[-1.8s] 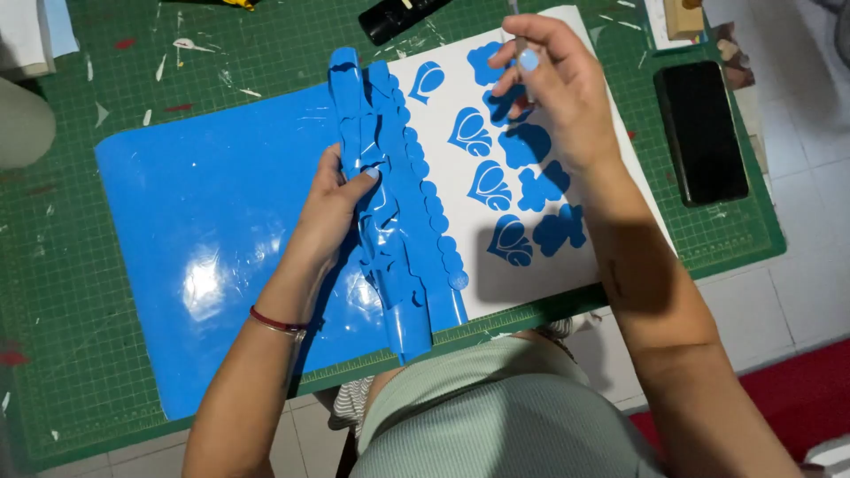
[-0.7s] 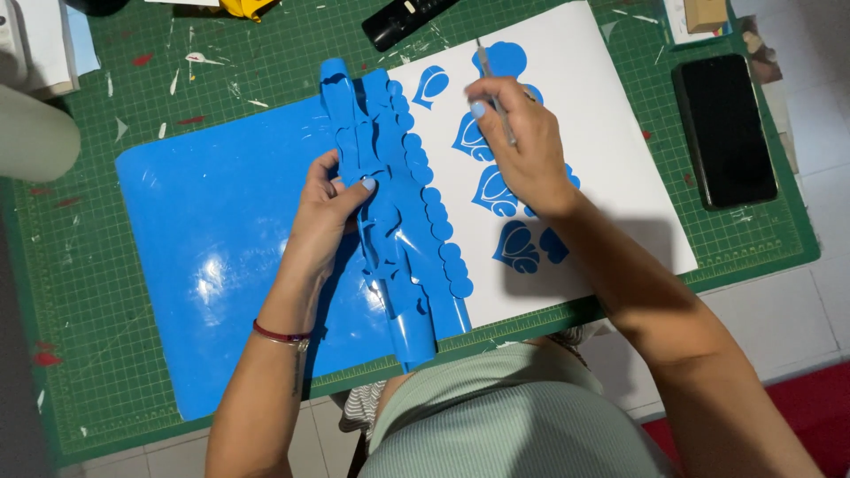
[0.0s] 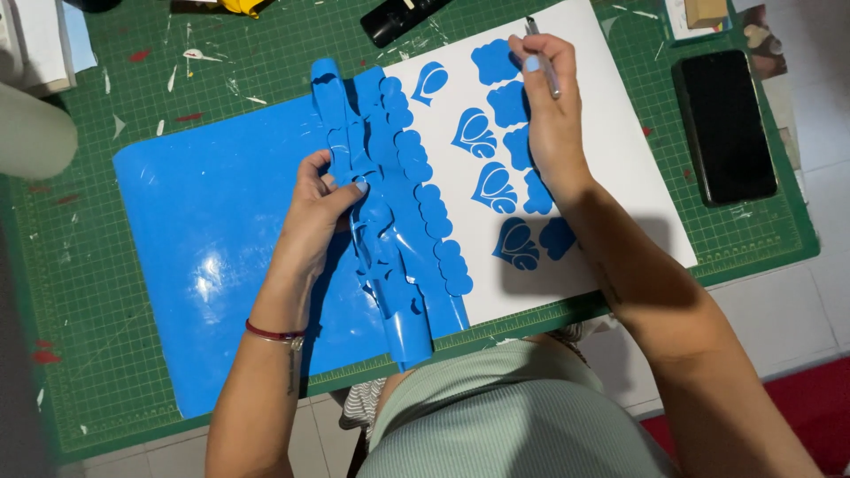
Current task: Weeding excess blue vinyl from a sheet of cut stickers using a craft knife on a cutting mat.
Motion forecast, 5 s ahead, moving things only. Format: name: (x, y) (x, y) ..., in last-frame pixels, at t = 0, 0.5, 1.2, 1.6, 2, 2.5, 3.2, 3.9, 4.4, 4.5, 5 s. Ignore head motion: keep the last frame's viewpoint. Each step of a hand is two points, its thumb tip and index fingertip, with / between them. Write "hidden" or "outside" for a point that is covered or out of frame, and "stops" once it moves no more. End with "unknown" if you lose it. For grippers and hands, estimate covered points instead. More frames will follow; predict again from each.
silver craft knife: (543, 58) (540, 60) (518, 71) (512, 76) (498, 86) (478, 101) (456, 123) (448, 127) stops
left hand: (360, 183)/(336, 154) (359, 186)/(334, 157) (360, 187)/(333, 149) (352, 191)/(350, 145) (351, 193)/(339, 138) (350, 186)/(337, 138) (362, 152)/(352, 114) (358, 154)/(340, 103) (358, 155)/(341, 105) (359, 155)/(341, 105) (347, 160)/(329, 111)
right hand: (531, 64)/(525, 46) (528, 66)/(520, 48) (506, 80)/(496, 63) (499, 82)/(488, 69) (483, 99)/(474, 82) (467, 108)/(452, 98) (446, 139)/(432, 123) (440, 144)/(425, 130) (440, 144)/(425, 132) (440, 145)/(425, 132) (437, 143)/(417, 132)

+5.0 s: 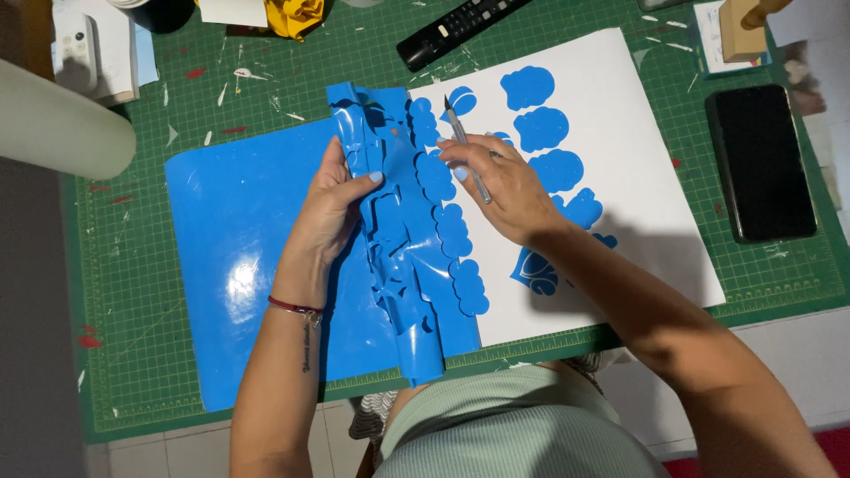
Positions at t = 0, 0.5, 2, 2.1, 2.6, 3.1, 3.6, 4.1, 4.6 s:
silver craft knife: (466, 150) (430, 138) (421, 92) (430, 80) (461, 119) (455, 125) (454, 127) (450, 124) (468, 90)
left hand: (373, 177)/(359, 131) (382, 180)/(365, 125) (384, 179)/(348, 131) (383, 178)/(344, 135) (375, 177)/(349, 128) (373, 181)/(339, 129) (371, 184)/(325, 140) stops
right hand: (459, 166)/(441, 154) (422, 162)/(405, 144) (411, 99)/(393, 94) (416, 89)/(401, 85) (454, 153)/(440, 131) (455, 151)/(433, 136) (454, 157)/(435, 135) (453, 155)/(434, 135) (469, 59)/(440, 77)

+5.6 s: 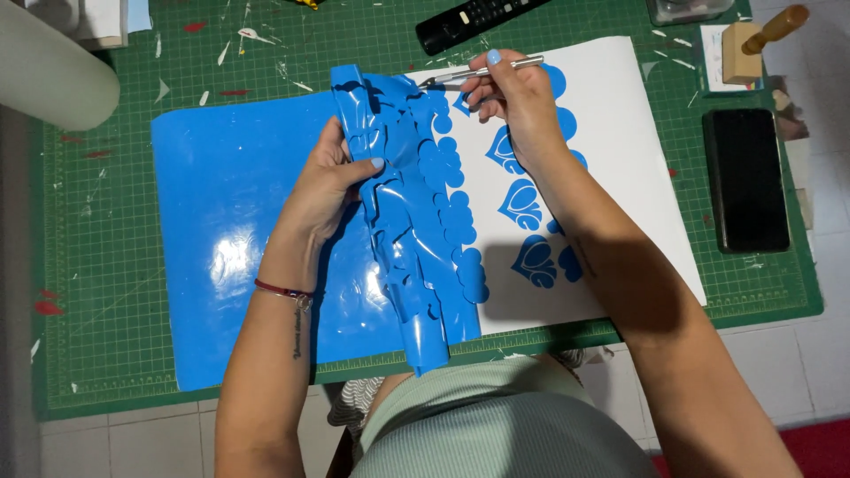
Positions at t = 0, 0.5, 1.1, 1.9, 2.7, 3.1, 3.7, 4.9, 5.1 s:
silver craft knife: (483, 72) (494, 71) (501, 70) (486, 94) (489, 99) (482, 106) hidden (505, 199) (503, 198)
right hand: (492, 56)/(471, 66) (500, 52)/(483, 68) (515, 44)/(498, 65) (487, 63)/(474, 94) (488, 68)/(481, 95) (479, 75)/(472, 105) unknown

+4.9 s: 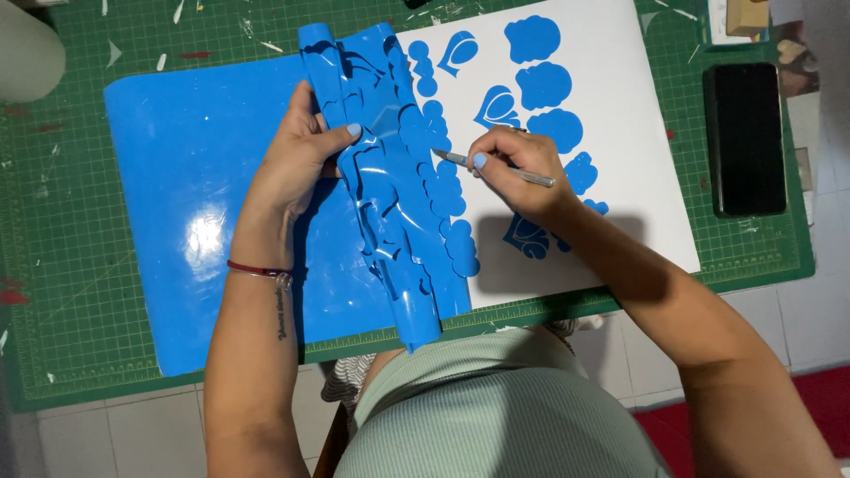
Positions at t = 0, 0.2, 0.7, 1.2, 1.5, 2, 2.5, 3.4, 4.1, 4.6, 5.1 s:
silver craft knife: (494, 167) (493, 166) (495, 157) (515, 159) (509, 161) (514, 161) (511, 162) (534, 199) (524, 209) (520, 202) (529, 207)
left hand: (356, 128)/(302, 80) (357, 129)/(302, 81) (358, 130)/(305, 78) (356, 130)/(303, 78) (354, 130)/(300, 82) (354, 129)/(302, 76) (354, 128)/(305, 73) (357, 125)/(347, 83) stops
right hand: (480, 156)/(470, 166) (476, 155)/(468, 165) (478, 150)/(469, 161) (490, 137)/(487, 165) (483, 144)/(480, 168) (492, 136)/(495, 168) (483, 143)/(486, 170) (510, 188)/(504, 206) (497, 208)/(495, 214) (497, 202)/(494, 206) (496, 200)/(499, 219)

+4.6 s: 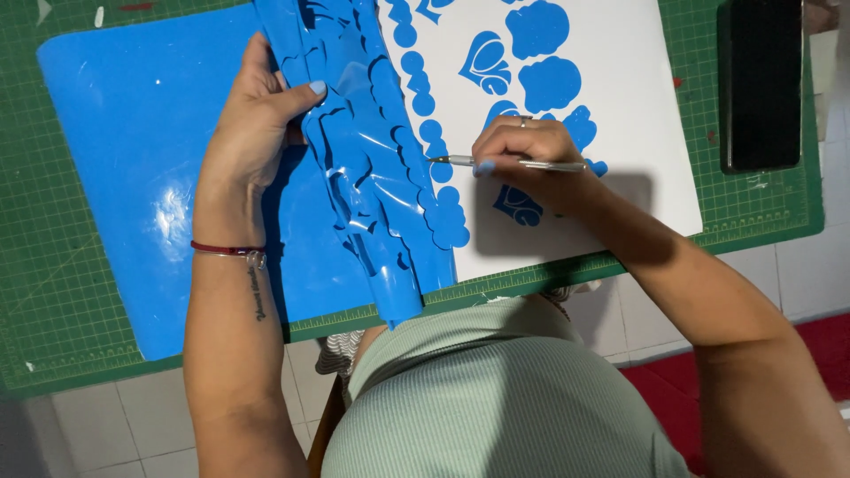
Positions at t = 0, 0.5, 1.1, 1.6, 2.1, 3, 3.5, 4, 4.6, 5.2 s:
silver craft knife: (509, 163) (520, 169) (513, 175) (515, 178) (534, 174) (534, 187) (533, 189) (527, 187) (531, 182) (520, 193)
rolled excess blue vinyl: (343, 143) (341, 145) (341, 144) (340, 144) (339, 143) (329, 143) (326, 144) (327, 143) (331, 152) (319, 154)
left hand: (324, 81)/(305, 29) (322, 81)/(305, 31) (319, 84)/(297, 18) (317, 83)/(293, 11) (315, 83)/(294, 13) (306, 81)/(288, 11) (303, 81)/(284, 16) (293, 83)/(289, 70) (319, 144)/(296, 123) (294, 141)/(290, 121)
right hand: (483, 165)/(481, 170) (483, 162)/(488, 183) (482, 170)/(479, 187) (483, 171)/(486, 196) (493, 172)/(502, 197) (488, 190)/(491, 213) (487, 197)/(490, 215) (487, 196)/(488, 214) (484, 182)/(486, 207) (489, 193)/(479, 210)

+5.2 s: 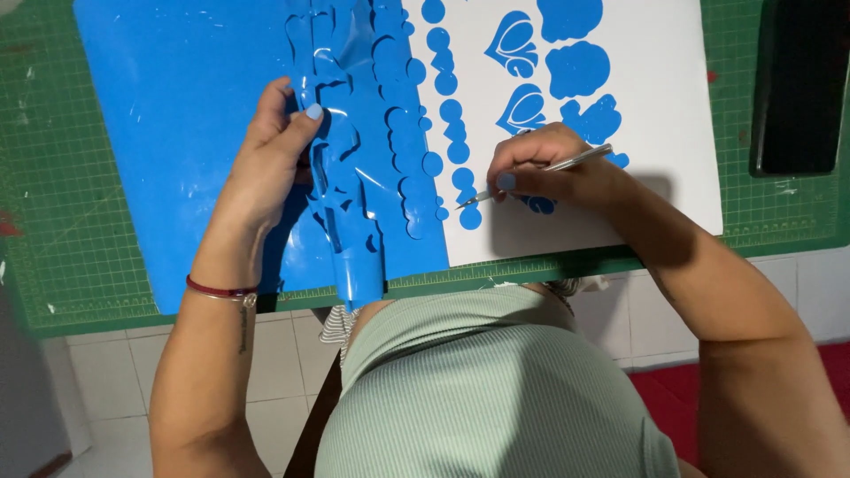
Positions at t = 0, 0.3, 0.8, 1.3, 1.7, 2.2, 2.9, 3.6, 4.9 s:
silver craft knife: (535, 178) (524, 180) (513, 180) (517, 179) (515, 180) (510, 184) (522, 172) (515, 2) (449, 9)
rolled excess blue vinyl: (337, 125) (334, 124) (332, 123) (325, 123) (321, 123) (316, 123) (310, 122) (318, 122) (299, 124)
left hand: (314, 110)/(312, 90) (311, 107)/(312, 89) (311, 108)/(314, 87) (305, 106)/(306, 79) (301, 106)/(305, 80) (299, 105)/(303, 83) (292, 106)/(294, 88) (301, 106)/(290, 86) (289, 88)/(291, 58)
right hand: (503, 176)/(492, 193) (505, 176)/(482, 189) (500, 186)/(470, 184) (500, 176)/(476, 185) (499, 174)/(474, 185) (495, 179)/(470, 192) (504, 163)/(479, 180) outside (427, 1)/outside

